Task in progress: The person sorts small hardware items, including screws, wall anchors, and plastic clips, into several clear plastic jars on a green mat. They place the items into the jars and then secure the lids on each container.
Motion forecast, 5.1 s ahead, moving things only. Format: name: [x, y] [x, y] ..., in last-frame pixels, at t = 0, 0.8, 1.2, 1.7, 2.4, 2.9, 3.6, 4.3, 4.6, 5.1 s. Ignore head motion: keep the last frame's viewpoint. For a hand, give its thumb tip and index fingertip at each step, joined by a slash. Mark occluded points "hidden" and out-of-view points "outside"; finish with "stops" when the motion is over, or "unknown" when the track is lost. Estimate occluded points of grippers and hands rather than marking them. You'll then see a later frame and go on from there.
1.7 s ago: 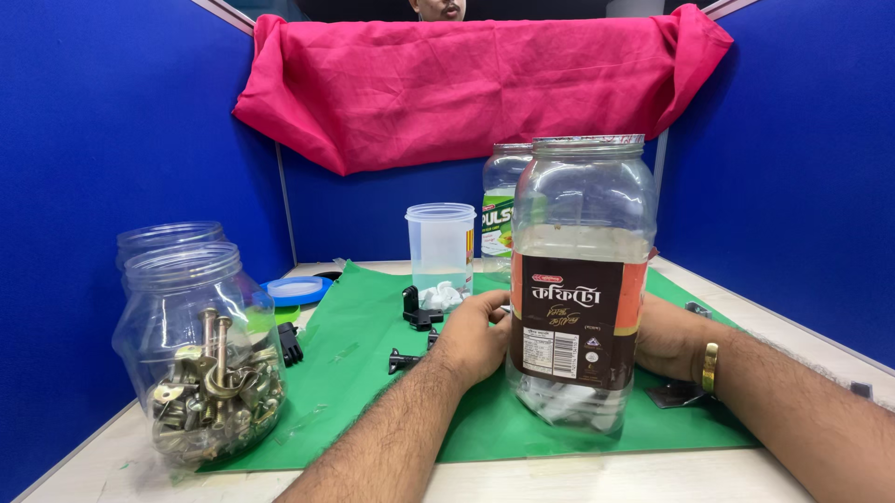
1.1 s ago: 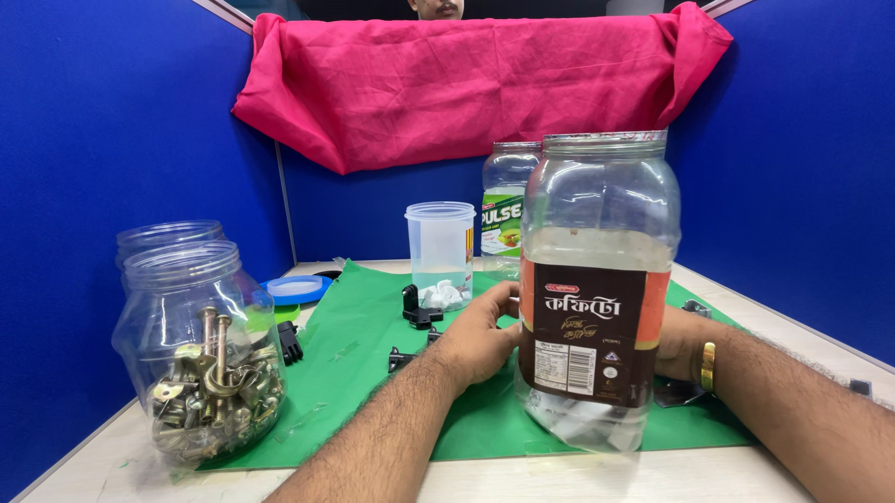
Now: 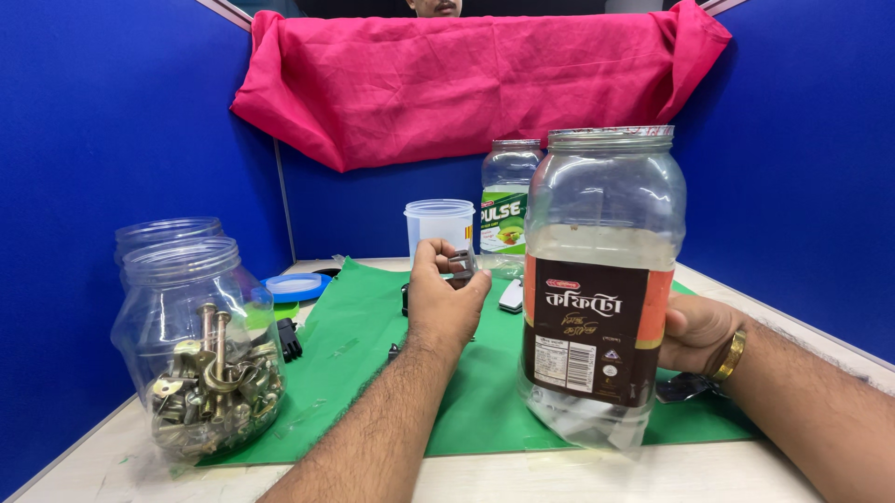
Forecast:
large clear jar with brown and orange label: [600, 286] [578, 275] [577, 277] [577, 276] [588, 278] [568, 273] [559, 263] [572, 260] [567, 258] [567, 253]
grey plastic clip: [463, 265] [508, 110] [606, 96] [602, 126] hidden hidden hidden hidden hidden hidden
grey plastic clip: hidden hidden hidden hidden hidden hidden [674, 316] [646, 306] [659, 236] [652, 346]
left hand: [486, 275]/[455, 254] [497, 137]/[472, 117] [592, 109]/[589, 94] [589, 114]/[586, 129] [594, 186]/[578, 122] [589, 345]/[533, 259] [576, 326]/[513, 252] [577, 371]/[502, 261] [577, 363]/[499, 263] [615, 333]/[593, 282]
right hand: [669, 314]/[596, 304] [639, 304]/[558, 269] [638, 301]/[560, 271] [638, 303]/[558, 267] [638, 299]/[567, 259] [622, 297]/[570, 276] [687, 326]/[689, 296] [663, 321]/[668, 307] [675, 243]/[673, 244] [690, 332]/[650, 336]

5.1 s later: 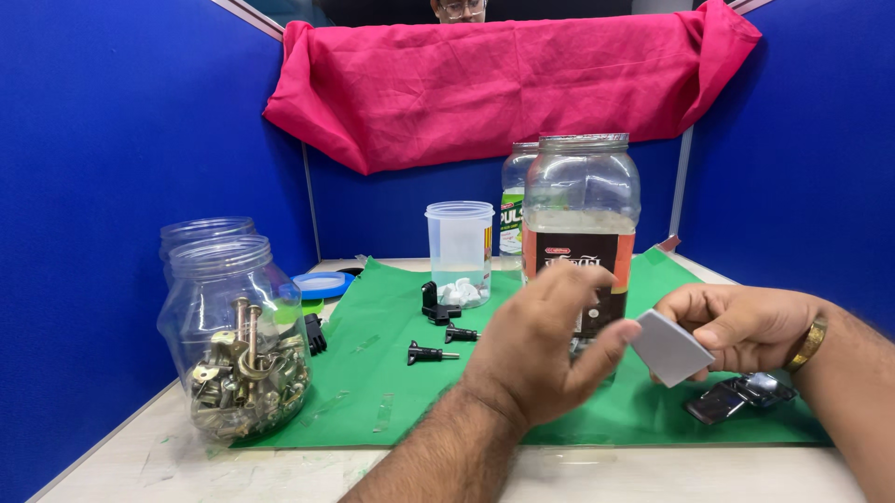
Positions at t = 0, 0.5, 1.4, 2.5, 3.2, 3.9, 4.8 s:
grey plastic clip: [668, 348] [655, 336] [573, 108] hidden hidden hidden hidden
shiny metal toggle latch: [736, 397] [736, 397] [736, 397] [736, 397] [736, 397] [736, 397] [669, 393]
left hand: [630, 332]/[608, 282] [632, 349]/[642, 317] [553, 120]/[544, 109] [545, 166]/[573, 140] [614, 325]/[530, 205] [597, 324]/[522, 261] [609, 340]/[518, 258]
right hand: [707, 333]/[666, 338] [677, 314]/[645, 310] [606, 337]/[590, 253] [610, 344]/[581, 250] [613, 353]/[581, 248] [628, 378]/[602, 308] [655, 392]/[689, 378]

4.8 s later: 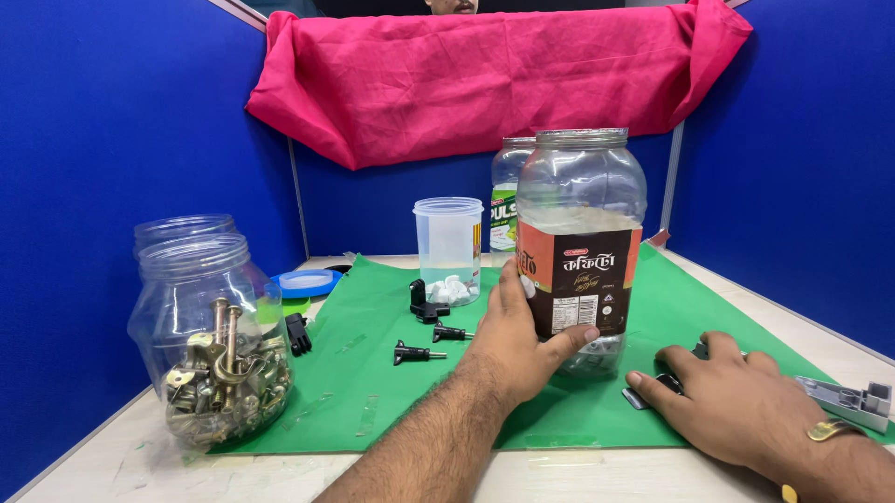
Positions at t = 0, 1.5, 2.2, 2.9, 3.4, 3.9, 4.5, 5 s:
shiny metal toggle latch: [653, 390] [625, 399] [625, 402] [603, 379] [569, 329] [556, 298] [544, 288] [523, 231]
left hand: [593, 335]/[503, 253] [617, 426]/[587, 413] [610, 429]/[589, 388] [570, 357]/[571, 380] [536, 313]/[548, 333] [541, 296]/[531, 310] [526, 288]/[497, 292] [529, 230]/[487, 211]
right hand: [637, 385]/[670, 371] [653, 380]/[653, 367] [652, 380]/[632, 345] [646, 363]/[651, 354] [645, 380]/[646, 364] unknown

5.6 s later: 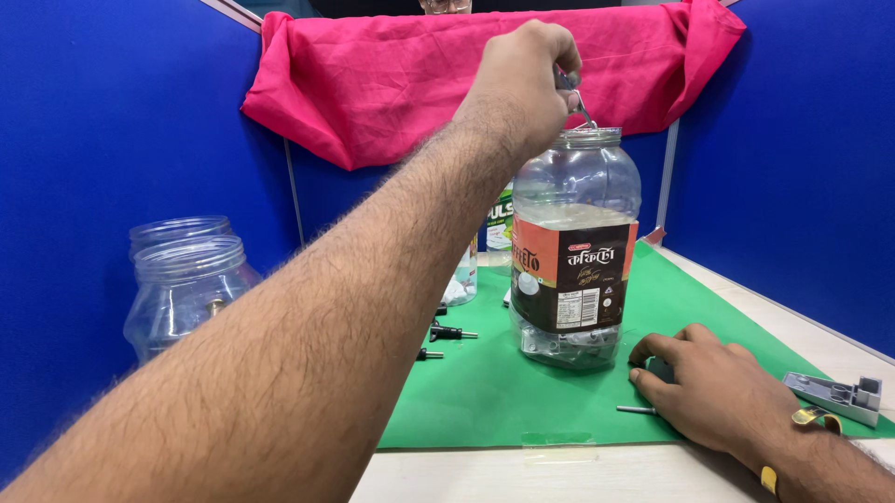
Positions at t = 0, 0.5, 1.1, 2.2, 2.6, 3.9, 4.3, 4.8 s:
grey plastic clip: [659, 369] [659, 369] [669, 360] [627, 360] [595, 299] [552, 94] [573, 116] hidden
left hand: [577, 93]/[575, 72] [546, 111]/[570, 100] [537, 210]/[502, 190] [610, 373]/[601, 362] [583, 314]/[569, 305] [532, 112]/[531, 115] [541, 115]/[553, 111] [541, 145]/[563, 129]
right hand: [640, 377]/[644, 361] [640, 378]/[644, 360] [668, 363]/[669, 328] [668, 352]/[638, 336] [636, 344]/[623, 285] [620, 357]/[629, 310] [617, 356]/[626, 315] [618, 357]/[625, 317]

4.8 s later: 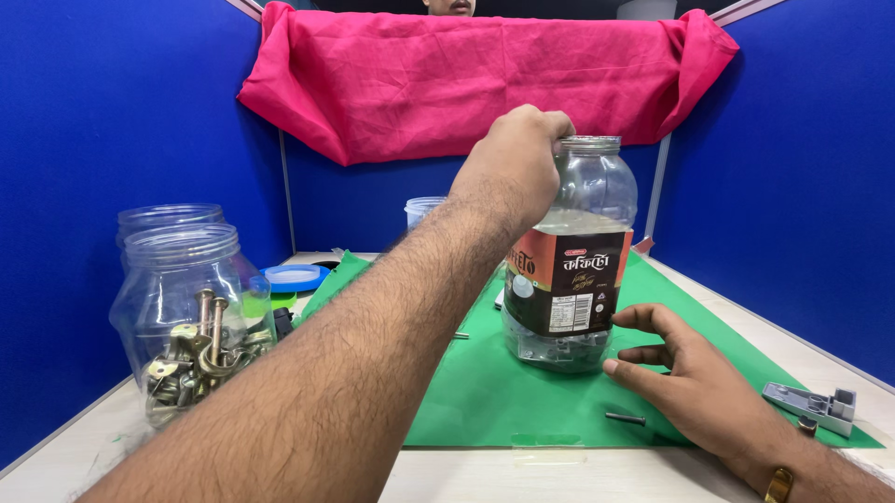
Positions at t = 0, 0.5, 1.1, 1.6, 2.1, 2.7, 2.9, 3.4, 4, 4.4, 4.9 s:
grey plastic clip: [811, 407] [811, 407] [811, 407] [768, 395] [735, 386] [631, 361] [622, 386] [597, 302] [561, 257] [590, 48] [593, 119]
left hand: [543, 152]/[565, 138] [575, 237]/[518, 166] [560, 349]/[503, 266] [546, 340]/[501, 263] [545, 336]/[497, 266] [573, 321]/[534, 249] [625, 402]/[620, 337] [592, 323]/[576, 313] [561, 274]/[545, 262] [594, 64]/[579, 55] [585, 119]/[592, 103]
right hand: [607, 367]/[616, 328] [609, 364]/[616, 326] [611, 366]/[622, 334] [694, 360]/[705, 317] [753, 406]/[721, 365] [638, 362]/[634, 359] [628, 352]/[614, 355] [734, 308]/[703, 331] [626, 417]/[621, 386] [621, 421]/[620, 397] [626, 422]/[624, 401]

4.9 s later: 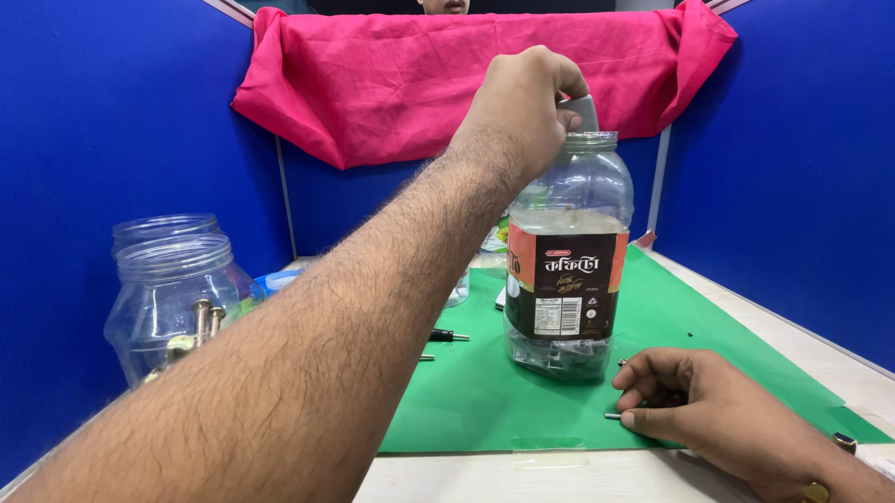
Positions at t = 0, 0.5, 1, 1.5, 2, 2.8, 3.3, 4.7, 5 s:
large clear jar with brown and orange label: [568, 258] [568, 258] [565, 257] [653, 161] [722, 249] [709, 250] stops
thin metal pin: [617, 416] [616, 411] [685, 345] [728, 350] [755, 355] [699, 345] [686, 344] [662, 347] [653, 344]
clear jar of brass bolts and fittings: [185, 327] [185, 327] [185, 327] [185, 327] [185, 327] [185, 327] [269, 316] [337, 277] [337, 277]
empty clear plastic jar: [171, 264] [171, 264] [171, 264] [171, 264] [171, 264] [171, 264] [171, 264] [165, 277] [254, 220]
left hand: [575, 114]/[581, 98] [584, 122]/[579, 108] [585, 300]/[518, 231] [687, 226]/[591, 164] [745, 293]/[656, 222] [288, 314]/[105, 264] [328, 314]/[188, 267] [228, 281]/[90, 245] [317, 244]/[194, 186]
right hand: [627, 418]/[625, 397] [629, 406]/[632, 392] [698, 350]/[704, 340] [740, 364]/[751, 348] [773, 362]/[772, 352] [712, 347]/[715, 336] [701, 348]/[702, 337] [684, 355]/[695, 336] [672, 350]/[689, 329]

